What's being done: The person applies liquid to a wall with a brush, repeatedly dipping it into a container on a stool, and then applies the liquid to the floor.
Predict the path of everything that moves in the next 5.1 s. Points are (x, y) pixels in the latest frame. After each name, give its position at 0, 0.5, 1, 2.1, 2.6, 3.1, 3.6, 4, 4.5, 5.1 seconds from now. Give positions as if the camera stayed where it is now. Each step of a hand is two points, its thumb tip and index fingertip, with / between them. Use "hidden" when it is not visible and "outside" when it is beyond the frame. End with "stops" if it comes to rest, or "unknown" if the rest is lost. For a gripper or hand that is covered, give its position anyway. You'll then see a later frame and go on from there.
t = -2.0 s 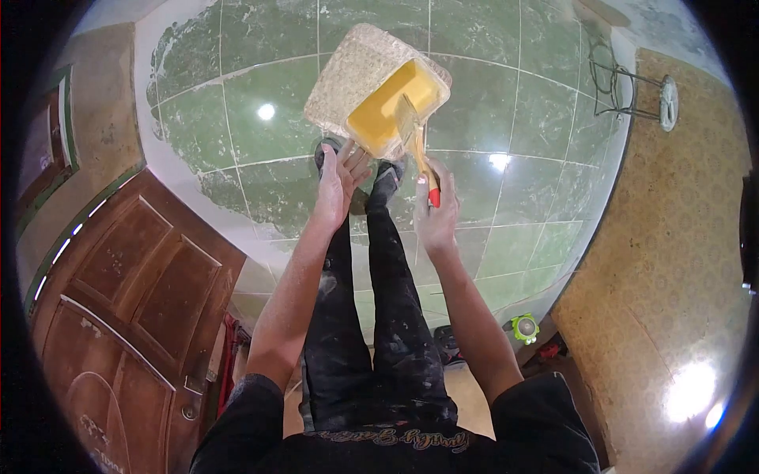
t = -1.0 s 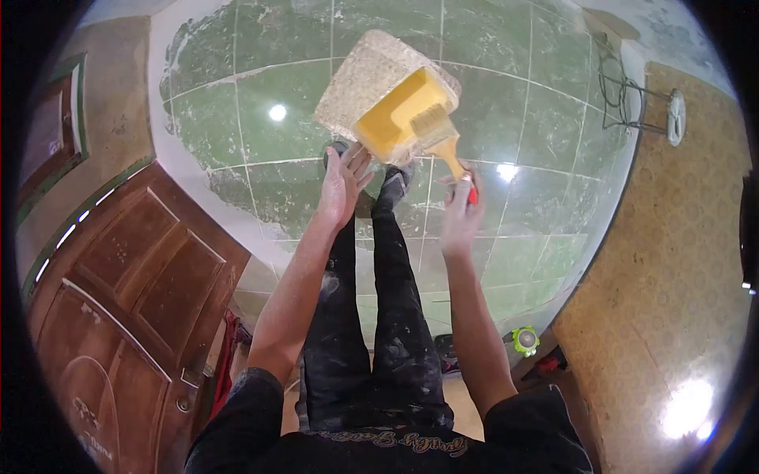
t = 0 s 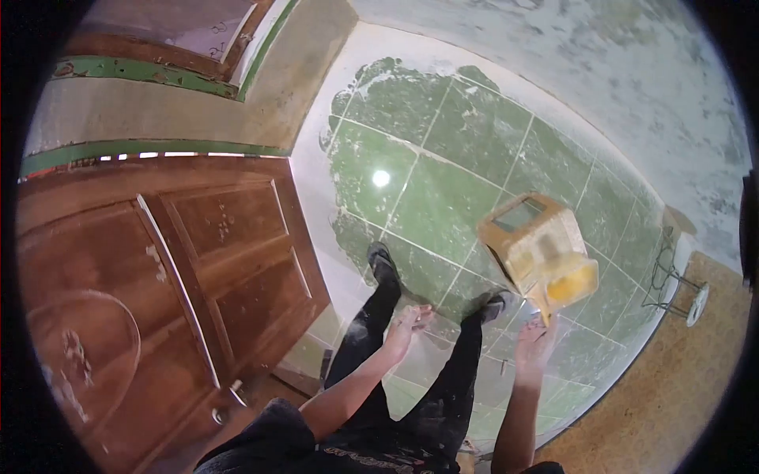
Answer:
wooden paintbrush with red handle tip: (542, 301) (330, 144) (308, 93) (266, 90) (269, 100) (264, 118) (268, 126) (265, 122) (276, 136) (272, 103)
left hand: (415, 307)/(425, 310) (274, 194)/(287, 201) (312, 222)/(303, 219) (297, 212)/(298, 200) (295, 214)/(295, 204) (300, 205)/(302, 201) (299, 212)/(298, 204) (297, 217)/(297, 207) (292, 216)/(294, 212) (291, 217)/(292, 213)
right hand: (559, 313)/(549, 308) (373, 147)/(349, 147) (325, 93)/(319, 97) (273, 91)/(274, 93) (276, 101)/(276, 102) (268, 119)/(268, 120) (273, 126)/(273, 127) (271, 123)/(271, 124) (283, 133)/(285, 137) (280, 108)/(278, 111)

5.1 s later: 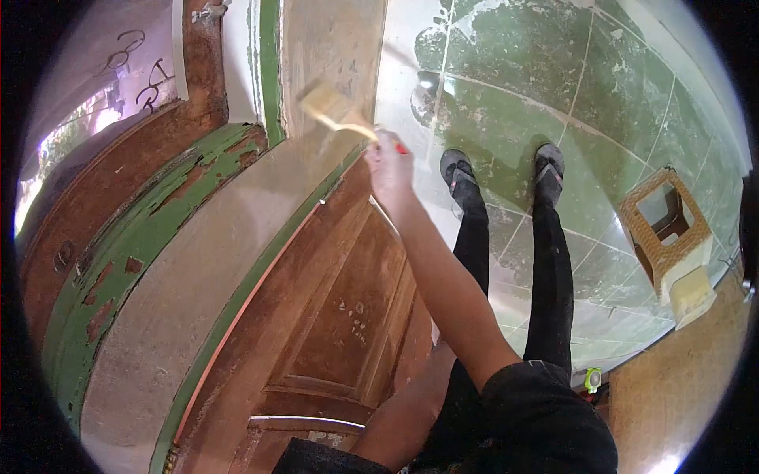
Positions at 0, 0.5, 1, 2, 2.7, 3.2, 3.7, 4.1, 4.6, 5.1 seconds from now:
wooden paintbrush with red handle tip: (353, 122) (350, 70) (375, 136) (378, 139) (365, 152) (366, 152) (332, 186) (376, 143) (342, 184) (311, 236)
right hand: (377, 130)/(375, 135) (376, 80)/(372, 88) (389, 146)/(390, 156) (385, 143)/(385, 141) (372, 158)/(370, 149) (378, 157)/(375, 148) (354, 185)/(342, 182) (389, 144)/(385, 141) (360, 189)/(355, 182) (342, 240)/(329, 233)

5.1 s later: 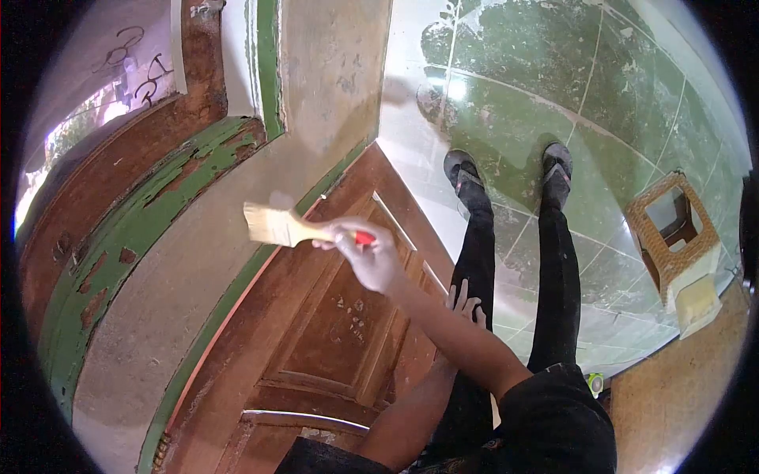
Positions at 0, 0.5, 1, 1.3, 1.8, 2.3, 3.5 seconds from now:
wooden paintbrush with red handle tip: (306, 231) (354, 155) (342, 162) (352, 123) (391, 120) (393, 117) (385, 54)
right hand: (336, 235)/(325, 228) (366, 161)/(362, 154) (356, 170)/(347, 163) (359, 132)/(358, 125) (405, 112)/(402, 112) (404, 104)/(401, 108) (417, 56)/(403, 56)

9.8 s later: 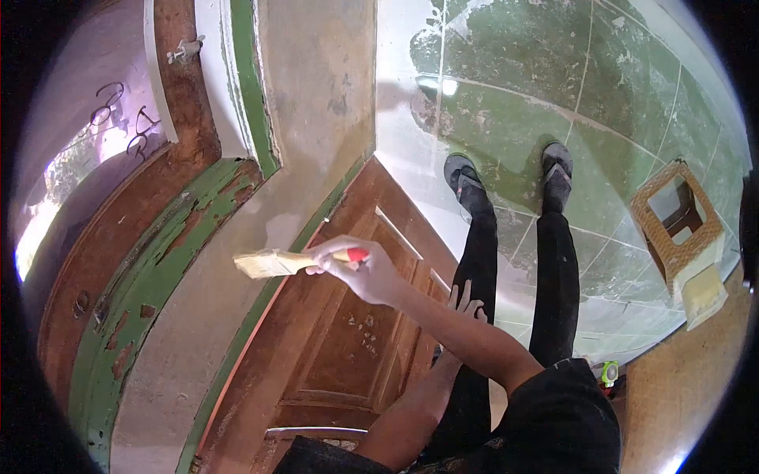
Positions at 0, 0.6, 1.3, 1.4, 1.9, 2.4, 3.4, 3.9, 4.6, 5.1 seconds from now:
wooden paintbrush with red handle tip: (299, 261) (294, 266) (301, 270) (290, 301) (380, 171) (382, 167) (347, 202) (343, 229) (663, 334) outside
right hand: (326, 259)/(316, 258) (308, 282)/(302, 278) (313, 284)/(305, 276) (314, 300)/(305, 296) (398, 170)/(392, 166) (396, 164)/(391, 160) (359, 197)/(351, 199) (364, 222)/(359, 222) (677, 342)/(673, 339) unknown

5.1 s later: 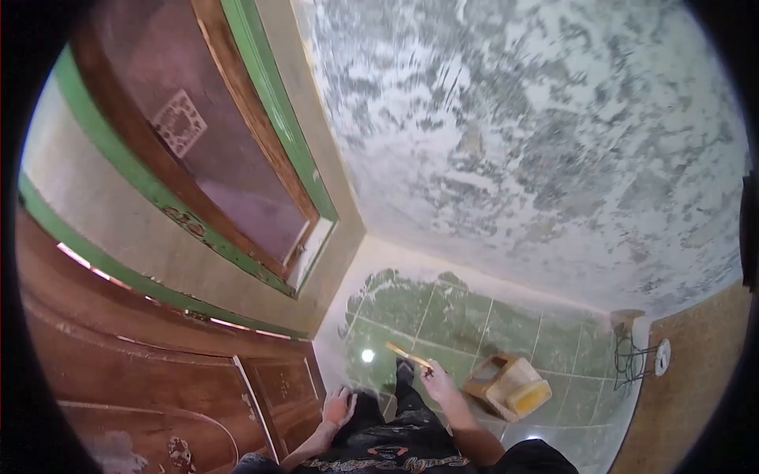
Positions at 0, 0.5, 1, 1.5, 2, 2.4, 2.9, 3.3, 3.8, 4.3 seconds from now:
wooden paintbrush with red handle tip: (410, 358) (439, 426) (445, 469) (540, 456) (594, 437) (599, 410) (621, 358) (621, 379) (618, 408) (618, 408)
left hand: (356, 396)/(351, 393) (347, 439)/(343, 438) (368, 472)/(363, 468) outside (508, 462)/(504, 462) (551, 441)/(543, 443) (589, 452)/(587, 450) (599, 451)/(595, 451) stops
right hand: (431, 360)/(428, 362) (458, 428)/(457, 434) (464, 471)/(462, 473) (559, 453)/(554, 454) (612, 433)/(606, 435) (613, 404)/(611, 410) (630, 348)/(631, 353) (630, 365)/(630, 370) (632, 387)/(624, 397) (633, 387)/(625, 398)

